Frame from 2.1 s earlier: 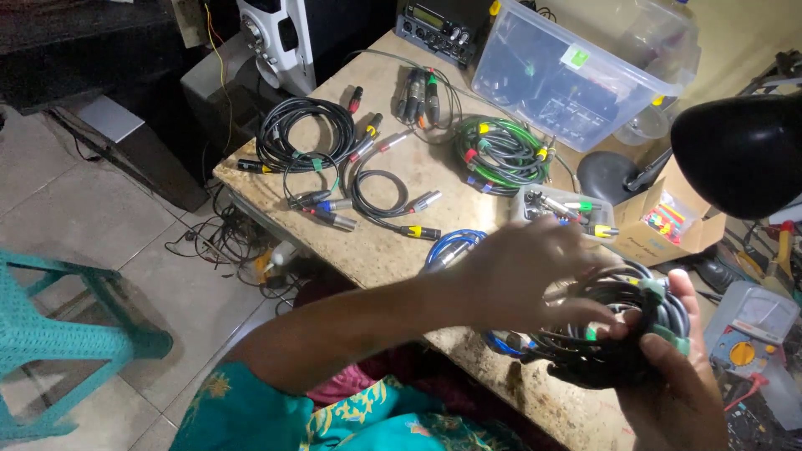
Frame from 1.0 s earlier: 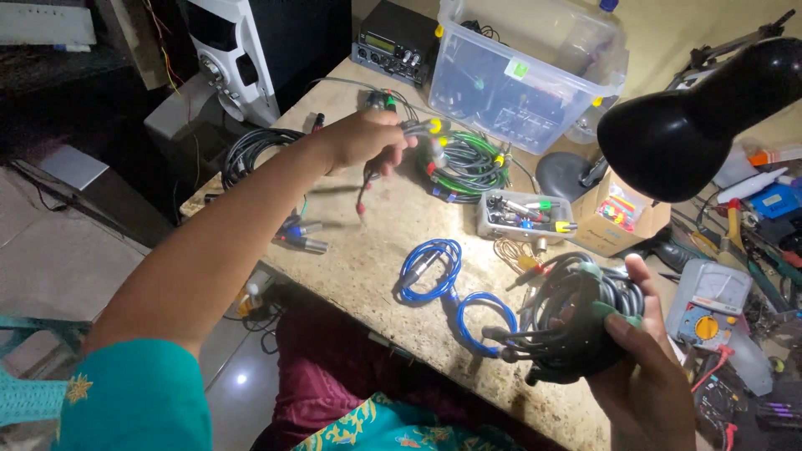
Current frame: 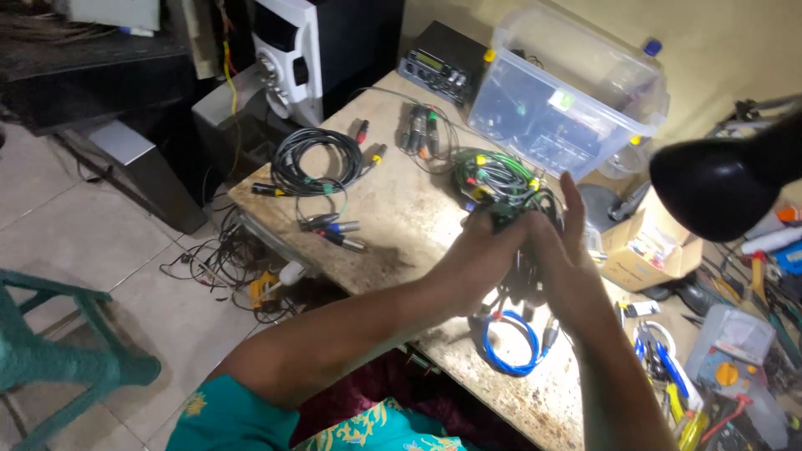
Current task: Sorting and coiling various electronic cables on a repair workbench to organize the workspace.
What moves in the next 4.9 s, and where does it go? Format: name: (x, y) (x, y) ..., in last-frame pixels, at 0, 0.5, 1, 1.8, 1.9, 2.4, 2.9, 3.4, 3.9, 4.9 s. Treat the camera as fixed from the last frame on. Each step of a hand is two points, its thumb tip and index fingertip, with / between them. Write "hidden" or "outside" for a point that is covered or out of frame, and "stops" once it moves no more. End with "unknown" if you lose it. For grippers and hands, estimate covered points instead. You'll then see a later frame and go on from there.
bundle of coiled black cables with green ties: (524, 244) (557, 263) (566, 304) (605, 345) (614, 358) (577, 335) (569, 333) (582, 340) (575, 327) (432, 177)
short black cable with yellow and red plugs: (508, 225) (507, 230) (521, 260) (567, 300) (575, 319) (532, 293) (528, 291) (542, 297) (536, 267) hidden
thin adapter cable with blue-banded metal plugs: (328, 225) (328, 225) (332, 228) (436, 134) (433, 144) stops
large black cable coil with yellow plugs: (316, 160) (316, 160) (316, 160) (316, 160) (316, 160) (321, 150) (345, 96) (350, 113) (328, 146) hidden
left hand: (556, 211)/(536, 230) (469, 204)/(500, 188) (323, 182)/(316, 187) (427, 81)/(421, 75) (393, 98)/(384, 102) (322, 159)/(333, 146) (325, 59)/(345, 84) (310, 71)/(341, 91) (330, 180)/(330, 168) (385, 131)/(388, 135)
right hand: (527, 228)/(554, 181) (561, 270)/(595, 206) (569, 304)/(600, 240) (639, 358)/(654, 315) (672, 326)/(610, 336) (587, 354)/(621, 297) (572, 361)/(611, 285) (583, 370)/(624, 298) (587, 339)/(610, 272) (455, 167)/(493, 123)

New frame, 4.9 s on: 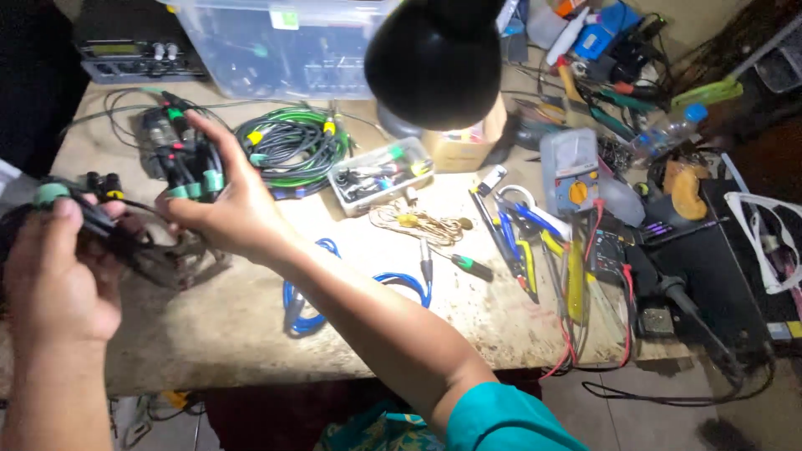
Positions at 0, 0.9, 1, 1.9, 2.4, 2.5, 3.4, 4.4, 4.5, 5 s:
bundle of coiled black cables with green ties: (175, 219) (190, 222) (193, 228) (196, 241) (259, 213) (258, 204) (221, 239) (260, 187) (260, 188) (267, 190)
short black cable with yellow and red plugs: hidden (106, 200) (119, 205) (126, 233) (147, 294) (138, 300) (140, 269) (61, 314) (55, 319) outside
left hand: (68, 203)/(81, 203) (117, 207)/(121, 213) (119, 211)/(129, 213) (179, 233)/(139, 220) (118, 281)/(99, 260) (108, 287)/(90, 266) (179, 237)/(132, 209) (51, 259)/(61, 256) (69, 271)/(57, 259) outside
right hand: (167, 207)/(187, 112) (192, 226)/(196, 140) (202, 223)/(205, 142) (191, 263)/(192, 166) (230, 190)/(221, 146) (246, 176)/(231, 142) (207, 252)/(204, 154) (243, 222)/(227, 125) (247, 224)/(230, 122) (260, 224)/(232, 133)

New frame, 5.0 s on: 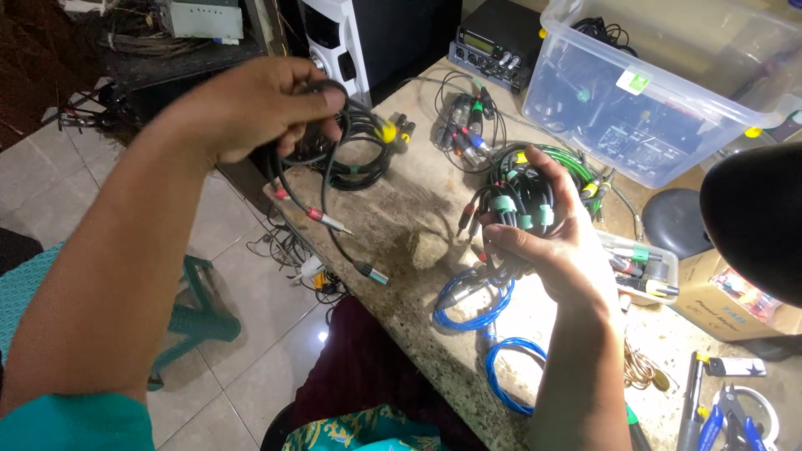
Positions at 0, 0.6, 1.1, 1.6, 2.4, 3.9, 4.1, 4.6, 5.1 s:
bundle of coiled black cables with green ties: (518, 210) (463, 190) (388, 208) (378, 235) stops
short black cable with yellow and red plugs: (323, 140) (265, 69) (192, 70) (396, 155) (468, 188) (510, 159) (521, 167) (456, 232) (432, 300)
left hand: (336, 105)/(344, 108) (262, 15)/(275, 20) outside/(189, 21) (400, 89)/(417, 103) (493, 169)/(483, 147) (533, 148)/(537, 159) (490, 149)/(485, 175) (330, 186)/(296, 211) (394, 207)/(391, 225)
right hand: (495, 232)/(528, 153) (432, 211)/(457, 134) (354, 241)/(355, 179) (436, 198)/(449, 156) (531, 199)/(521, 191) (519, 233)/(517, 225) (554, 241)/(545, 240) (632, 323)/(646, 315) outside

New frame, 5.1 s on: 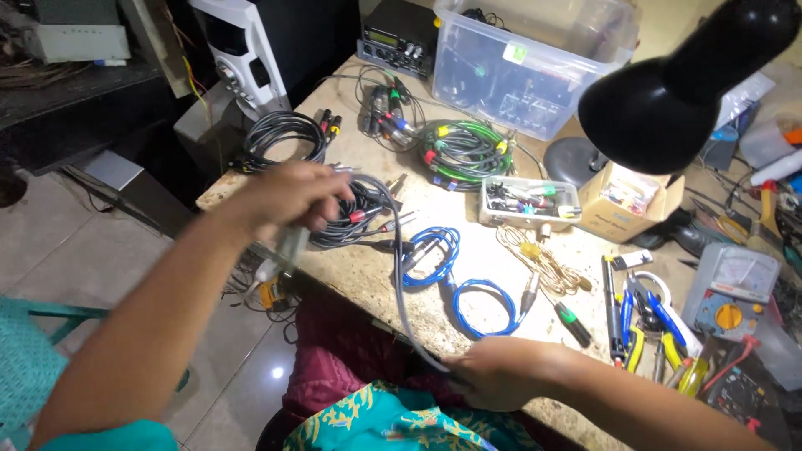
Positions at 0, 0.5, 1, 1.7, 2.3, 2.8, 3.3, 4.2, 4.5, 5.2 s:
short black cable with yellow and red plugs: (397, 257) (400, 255) (407, 240) (392, 253) (395, 257) (375, 285) (382, 294) (372, 291) (371, 265) (384, 136)
left hand: (348, 178)/(347, 198) (400, 235)/(394, 268) (398, 209)/(392, 247) (390, 206)/(379, 248) (386, 228)/(377, 261) (354, 279)/(339, 301) (357, 297)/(348, 314) (353, 301)/(366, 292) (388, 280)/(387, 282) (295, 205)/(292, 209)
right hand: (462, 391)/(470, 385) (426, 241)/(419, 229) (430, 204)/(427, 208) (400, 273)/(404, 261) (410, 246)/(399, 224) (377, 297)/(372, 291) (395, 293)/(387, 292) (423, 289)/(409, 265) (394, 277)/(373, 308) (387, 136)/(384, 146)

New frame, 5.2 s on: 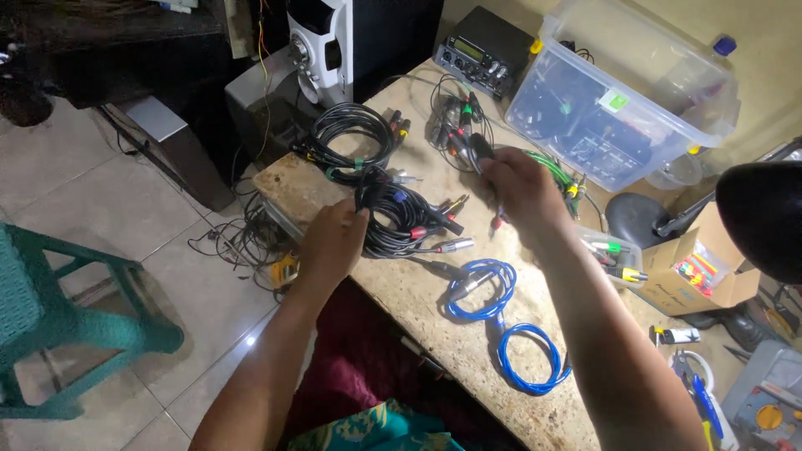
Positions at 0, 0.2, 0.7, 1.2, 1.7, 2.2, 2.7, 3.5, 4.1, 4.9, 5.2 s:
short black cable with yellow and red plugs: (484, 163) (399, 195) (494, 153) (546, 179) (565, 199) (572, 213) (585, 211) (594, 212) (590, 208) (391, 189) (382, 195)
small black cable coil with blue tie: (393, 208) (393, 208) (393, 208) (393, 208) (397, 209) (401, 206) (400, 213) (414, 142) (403, 131) (311, 143) (287, 162)
left hand: (368, 210)/(357, 210) (360, 207)/(354, 200) (378, 232)/(387, 221) (401, 212)/(390, 207) (397, 216)/(373, 187) (390, 189)/(380, 189) (386, 207)/(374, 198) (429, 112)/(425, 102) (418, 81)/(420, 56) (306, 111)/(301, 81) (275, 129)/(276, 103)
right hand: (488, 164)/(481, 173) (407, 204)/(404, 202) (530, 138)/(516, 142) (583, 163)/(575, 182) (606, 200)/(581, 199) (603, 217)/(576, 218) (614, 209)/(590, 214) (623, 210)/(592, 203) (626, 205)/(584, 203) (374, 219)/(381, 211) (361, 224)/(378, 190)

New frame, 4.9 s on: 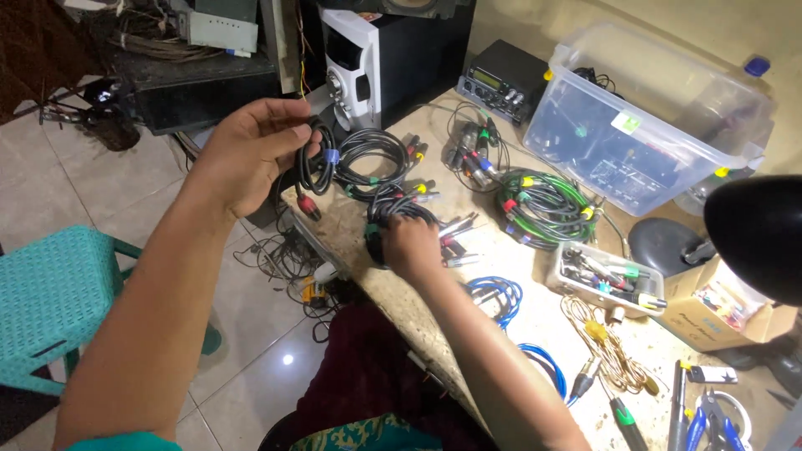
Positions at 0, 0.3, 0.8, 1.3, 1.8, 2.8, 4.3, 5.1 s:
bundle of coiled black cables with green ties: (399, 225) (397, 234) (398, 231) (394, 238) (442, 170) (508, 152) (391, 225) (418, 237)
short black cable with yellow and red plugs: (401, 207) (390, 212) (425, 189) (392, 202) (435, 170) (501, 159) (391, 213) (429, 228)
small black cable coil with blue tie: (315, 159) (293, 175) (261, 201) (256, 251) (246, 249) (218, 268) (235, 301) (371, 316)
left hand: (307, 131)/(307, 107) (282, 147)/(285, 126) (249, 183)/(251, 164) (235, 240)/(235, 224) (227, 240)/(226, 226) (195, 262)/(194, 246) (214, 289)/(211, 276) (348, 293)/(348, 285)
right hand: (383, 234)/(392, 228) (371, 238)/(388, 208) (419, 191)/(425, 173) (389, 212)/(392, 188) (435, 169)/(432, 160) (506, 137)/(517, 101) (363, 252)/(351, 205) (492, 408)/(507, 386)

